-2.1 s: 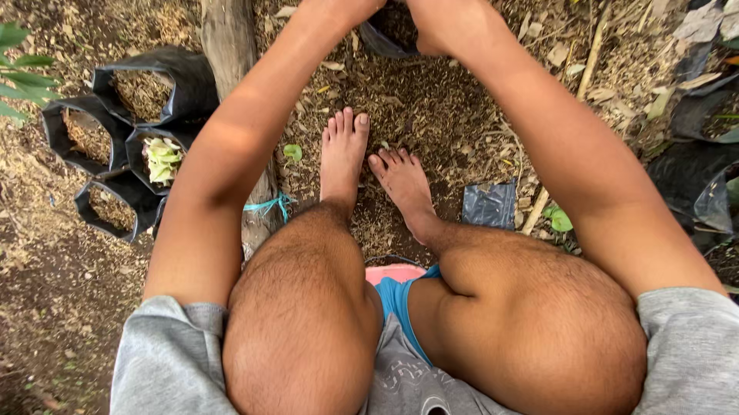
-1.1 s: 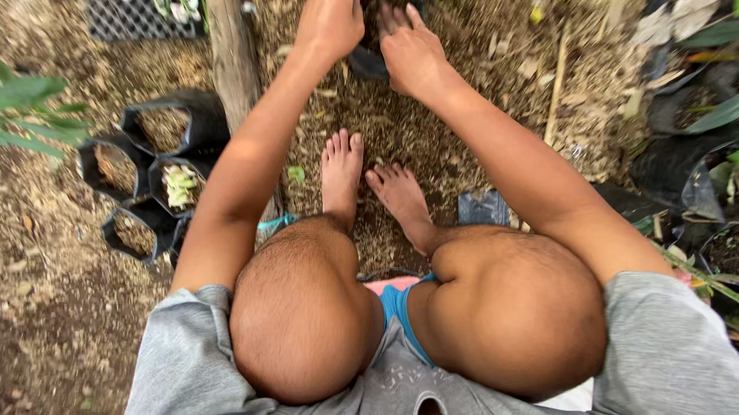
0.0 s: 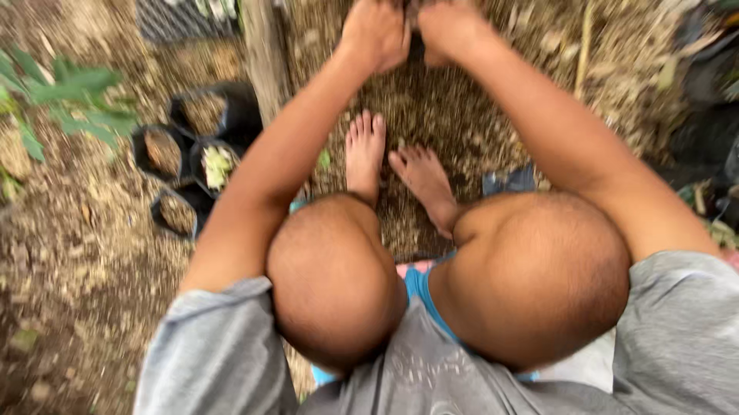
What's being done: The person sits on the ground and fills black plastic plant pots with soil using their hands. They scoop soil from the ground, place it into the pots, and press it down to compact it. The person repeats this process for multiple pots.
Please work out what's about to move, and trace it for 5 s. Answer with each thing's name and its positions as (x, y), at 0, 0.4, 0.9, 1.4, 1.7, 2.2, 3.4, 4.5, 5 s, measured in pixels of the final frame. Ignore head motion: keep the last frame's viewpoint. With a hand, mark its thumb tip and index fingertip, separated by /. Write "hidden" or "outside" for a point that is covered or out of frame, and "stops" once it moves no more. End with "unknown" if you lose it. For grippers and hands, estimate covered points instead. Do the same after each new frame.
black plastic plant bag: (413, 32) (406, 2) (408, 26) (412, 45) (408, 28) stops
left hand: (407, 30)/(393, 27) (395, 48)/(399, 25) (393, 88)/(381, 32) (389, 68)/(393, 34) (394, 67)/(399, 31) (398, 125)/(359, 80) (393, 152)/(372, 113) (391, 28)/(388, 6) (395, 27)/(385, 6)

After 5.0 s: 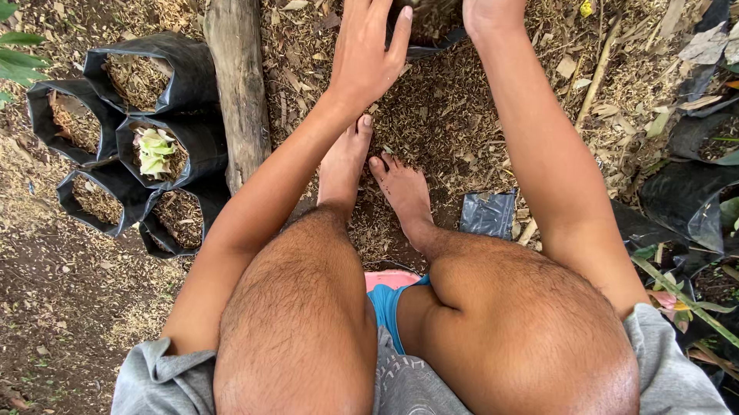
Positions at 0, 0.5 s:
left hand: (405, 13)/outside (423, 67)/(428, 19)

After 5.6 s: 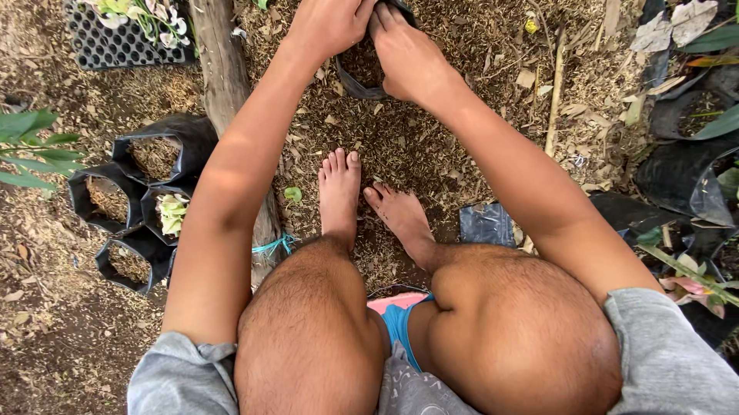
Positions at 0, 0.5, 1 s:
right hand: (398, 63)/(373, 7) (398, 43)/(385, 31) (407, 75)/(413, 94)

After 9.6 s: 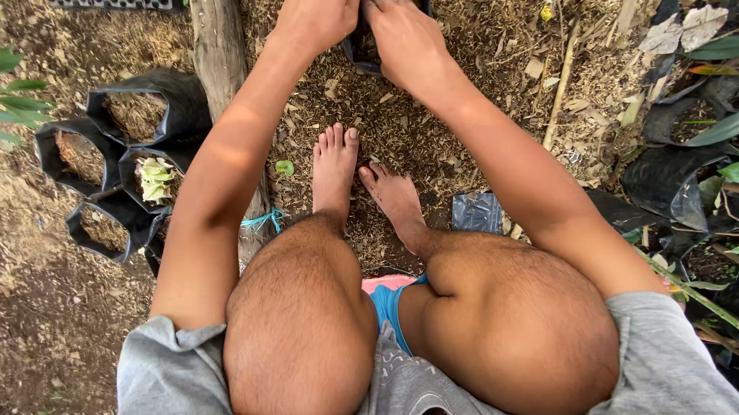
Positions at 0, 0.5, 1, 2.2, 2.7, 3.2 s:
black plastic plant bag: (372, 37) (370, 30) (371, 29) (385, 19) stops
right hand: (395, 50)/(372, 6) (403, 52)/outside (406, 52)/outside (433, 61)/(392, 18) (434, 55)/(401, 7) (433, 60)/outside

